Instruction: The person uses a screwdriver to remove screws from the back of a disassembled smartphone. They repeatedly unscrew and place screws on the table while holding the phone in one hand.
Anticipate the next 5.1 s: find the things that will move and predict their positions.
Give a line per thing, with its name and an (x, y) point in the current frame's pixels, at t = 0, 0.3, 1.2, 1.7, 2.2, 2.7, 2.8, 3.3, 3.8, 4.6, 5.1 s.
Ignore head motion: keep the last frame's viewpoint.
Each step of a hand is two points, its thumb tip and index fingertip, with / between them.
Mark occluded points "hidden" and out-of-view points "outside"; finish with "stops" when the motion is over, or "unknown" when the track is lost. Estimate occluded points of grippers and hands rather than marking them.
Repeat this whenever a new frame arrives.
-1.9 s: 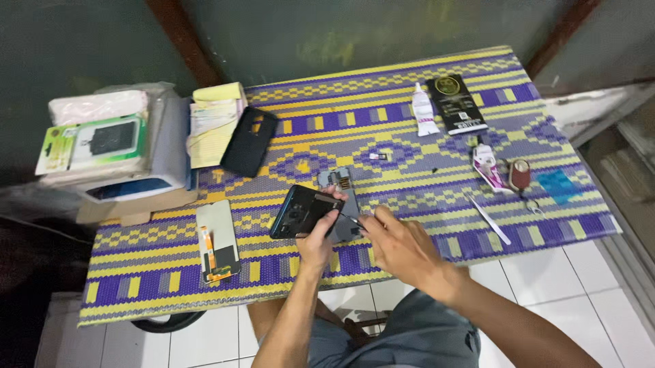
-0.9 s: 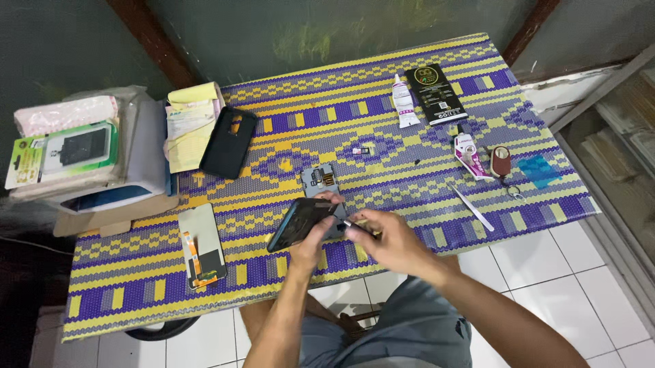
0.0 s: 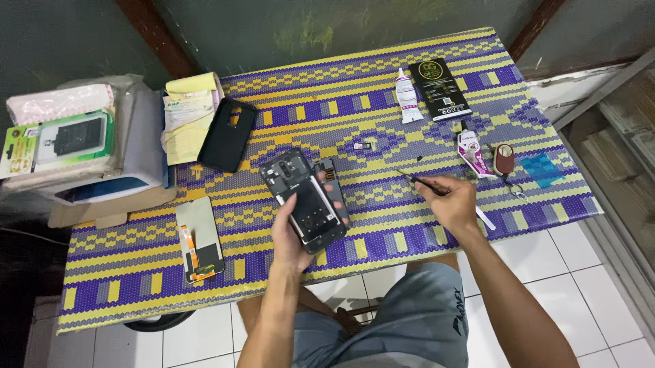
black disassembled smartphone: (302, 200) (315, 202) (322, 215) (312, 198) (302, 195) stops
black precision screwdriver: (422, 182) (423, 182) (405, 207) (385, 235) (390, 238) (385, 244) (388, 243) (388, 241) (386, 240) (383, 239) (382, 234)
left hand: (298, 199)/(325, 178) (297, 195)/(336, 185) (296, 194)/(343, 185) (271, 184)/(328, 167) (262, 184)/(311, 159) (261, 184)/(312, 160) (260, 185)/(316, 162) (261, 186)/(314, 163) (262, 185)/(315, 161) (265, 185)/(300, 159) (261, 188)/(305, 159)
right hand: (417, 191)/(421, 184) (419, 191)/(421, 183) (399, 212)/(402, 202) (377, 241)/(377, 234) (383, 244)/(382, 236) (377, 253)/(376, 241) (380, 250)/(378, 239) (380, 247)/(378, 239) (378, 246)/(377, 235) (376, 243)/(372, 236) (377, 239)/(370, 231)

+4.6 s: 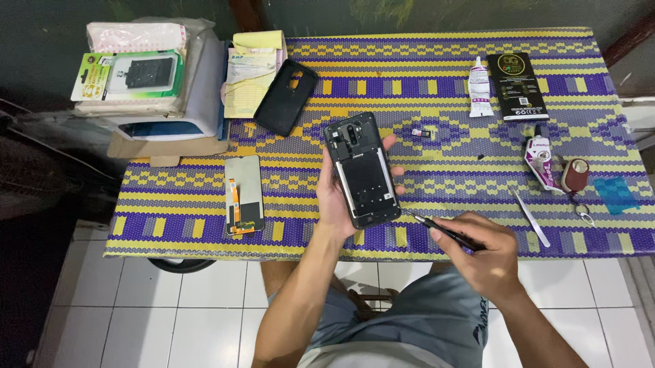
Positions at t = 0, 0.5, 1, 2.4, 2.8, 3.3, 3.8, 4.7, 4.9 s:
black disassembled smartphone: (361, 170) (363, 171) (363, 171) (355, 170) (355, 171) (358, 169) (364, 171) (349, 164) (350, 164)
black precision screwdriver: (443, 231) (442, 226) (433, 219) (422, 212) (424, 212) (426, 213) (427, 219) (450, 209) (446, 208)
left hand: (328, 153)/(370, 133) (325, 154)/(375, 133) (337, 155)/(380, 137) (343, 161)/(376, 141) (340, 161)/(374, 139) (333, 157)/(373, 142) (326, 162)/(365, 140) (309, 164)/(360, 141) (311, 164)/(357, 141)
right hand: (434, 234)/(432, 225) (435, 230)/(430, 221) (431, 225)/(422, 217) (437, 226)/(410, 204) (436, 229)/(402, 198) (412, 219)/(404, 193) (414, 211)/(406, 194) (443, 214)/(438, 203) (443, 214)/(438, 204)

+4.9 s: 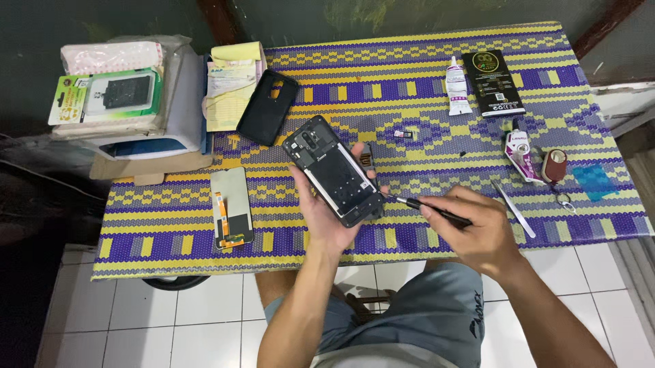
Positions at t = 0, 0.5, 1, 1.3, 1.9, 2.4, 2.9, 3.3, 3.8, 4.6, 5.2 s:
black disassembled smartphone: (332, 171) (331, 170) (338, 173) (337, 172) (332, 169) (330, 173) (329, 174) (330, 174) (341, 180) (365, 195) (369, 198)
black precision screwdriver: (428, 209) (425, 207) (405, 196) (394, 191) (389, 183) (385, 180) (392, 185) (403, 193) (411, 201) (412, 218) (417, 220)
left hand: (293, 173)/(337, 148) (291, 174)/(343, 147) (308, 176)/(355, 150) (332, 173)/(365, 153) (343, 179)/(360, 157) (340, 185)/(345, 152) (346, 188)/(344, 153) (350, 192)/(349, 151) (365, 203)/(363, 165) (384, 218)/(385, 183) (387, 222)/(389, 190)
right hand: (425, 215)/(420, 205) (425, 209)/(419, 202) (417, 212)/(402, 213) (415, 200)/(397, 203) (395, 193)/(390, 190) (385, 183)/(394, 191) (400, 188)/(404, 199) (400, 206)/(397, 198) (411, 207)/(406, 207) (404, 235)/(406, 207) (413, 223)/(416, 238)

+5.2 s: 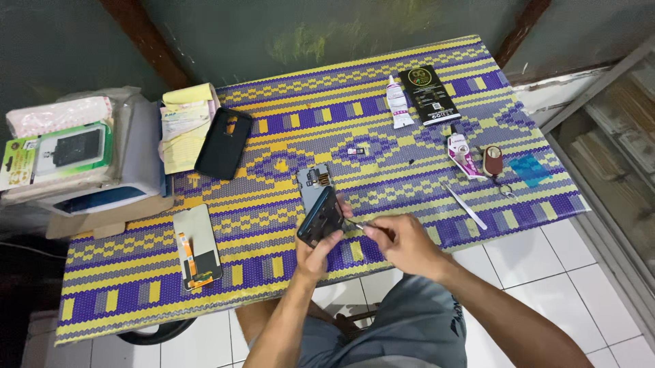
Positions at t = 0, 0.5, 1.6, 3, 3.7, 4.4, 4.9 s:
black disassembled smartphone: (321, 217) (304, 211) (316, 224) (314, 226) (314, 226) (326, 235) (338, 241)
black precision screwdriver: (372, 230) (425, 188) (416, 193) (407, 205) (409, 213) (409, 215) (403, 221)
left hand: (341, 237)/(339, 206) (317, 218)/(327, 200) (325, 228)/(317, 194) (321, 228)/(318, 198) (320, 225)/(316, 195) (327, 219)/(348, 206) (304, 205)/(367, 209)
right hand: (370, 234)/(374, 248) (418, 197)/(418, 185) (418, 198)/(414, 198) (415, 216)/(408, 211) (411, 220)/(406, 212) (413, 218)/(407, 214) (411, 225)/(401, 220)

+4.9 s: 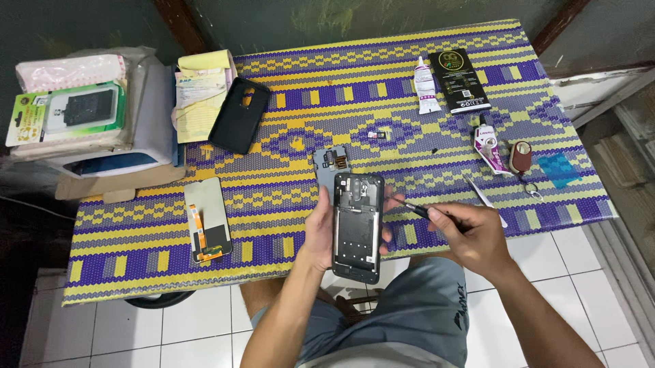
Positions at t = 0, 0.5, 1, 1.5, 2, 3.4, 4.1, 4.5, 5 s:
black disassembled smartphone: (357, 228) (358, 229) (359, 230) (363, 228) (354, 221) (356, 218) (355, 212) (352, 202) (348, 190)
black precision screwdriver: (427, 213) (433, 217) (433, 216) (431, 214) (447, 199) (396, 214) (394, 206) (388, 203) (381, 204)
left hand: (324, 188)/(390, 197) (319, 188)/(393, 194) (319, 186)/(392, 195) (328, 191)/(396, 212) (316, 190)/(384, 187) (328, 189)/(385, 187) (365, 203)/(372, 195) (358, 195)/(358, 157) (355, 199)/(354, 162)
right hand: (435, 217)/(425, 212) (435, 217)/(427, 216) (432, 218)/(424, 211) (428, 218)/(420, 211) (436, 203)/(437, 192) (395, 223)/(389, 207) (396, 221)/(393, 206) (388, 221)/(378, 195) (385, 225)/(380, 197)

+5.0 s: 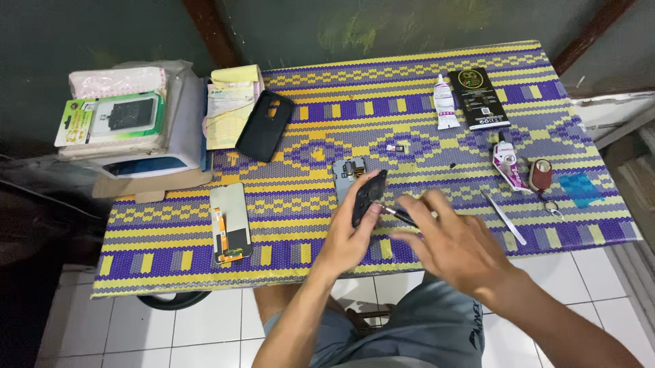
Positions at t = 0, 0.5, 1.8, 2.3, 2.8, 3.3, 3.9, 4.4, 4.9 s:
black disassembled smartphone: (368, 199) (361, 211) (352, 215) (326, 213) (312, 211) (353, 233) (392, 251) (379, 238) (376, 239)
black precision screwdriver: (400, 215) (391, 234) (425, 231) (458, 188) (440, 181) (449, 193) (454, 198) (418, 233) (422, 234)
left hand: (375, 209)/(376, 173) (368, 225)/(370, 196) (364, 217)/(349, 183) (319, 199)/(302, 173) (304, 196)/(286, 170) (365, 221)/(346, 207) (405, 245)/(394, 204) (392, 228)/(381, 191) (389, 230)/(378, 193)
right hand: (403, 235)/(399, 208) (397, 251)/(391, 229) (417, 231)/(405, 220) (448, 196)/(454, 190) (439, 188)/(440, 182) (440, 200)/(447, 192) (451, 203)/(451, 195) (411, 242)/(414, 229) (414, 239)/(419, 225)

